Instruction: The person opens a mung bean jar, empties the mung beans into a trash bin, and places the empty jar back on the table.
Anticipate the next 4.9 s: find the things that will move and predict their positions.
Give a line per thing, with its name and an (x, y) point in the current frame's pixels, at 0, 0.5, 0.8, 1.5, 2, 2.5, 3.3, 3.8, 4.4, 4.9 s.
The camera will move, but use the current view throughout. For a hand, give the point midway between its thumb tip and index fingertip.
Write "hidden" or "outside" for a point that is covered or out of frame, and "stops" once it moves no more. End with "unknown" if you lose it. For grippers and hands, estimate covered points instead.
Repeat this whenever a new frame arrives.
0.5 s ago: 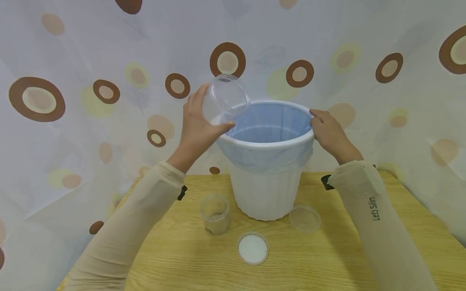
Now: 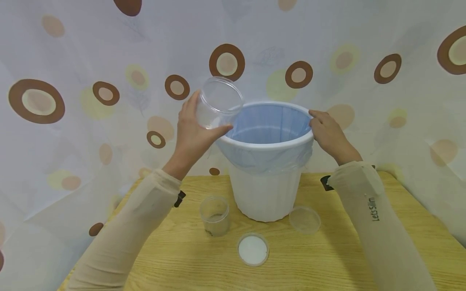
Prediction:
large clear plastic jar: (218, 103) (215, 107) (215, 114) (216, 122) (217, 133) (220, 142) (233, 161) (247, 174) (262, 189) (271, 199)
left hand: (225, 110) (222, 113) (223, 116) (225, 126) (225, 136) (229, 145) (241, 164) (254, 178) (268, 193) (276, 202)

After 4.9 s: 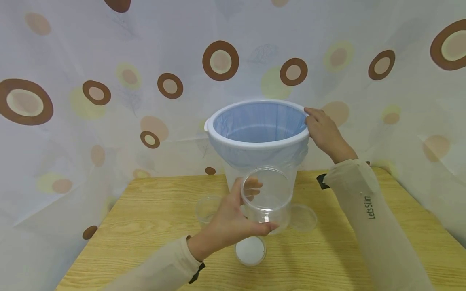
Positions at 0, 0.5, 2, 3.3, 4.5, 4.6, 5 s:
large clear plastic jar: (267, 199) (273, 207) (281, 219) (285, 230) stops
left hand: (271, 201) (278, 208) (286, 218) (287, 226) stops

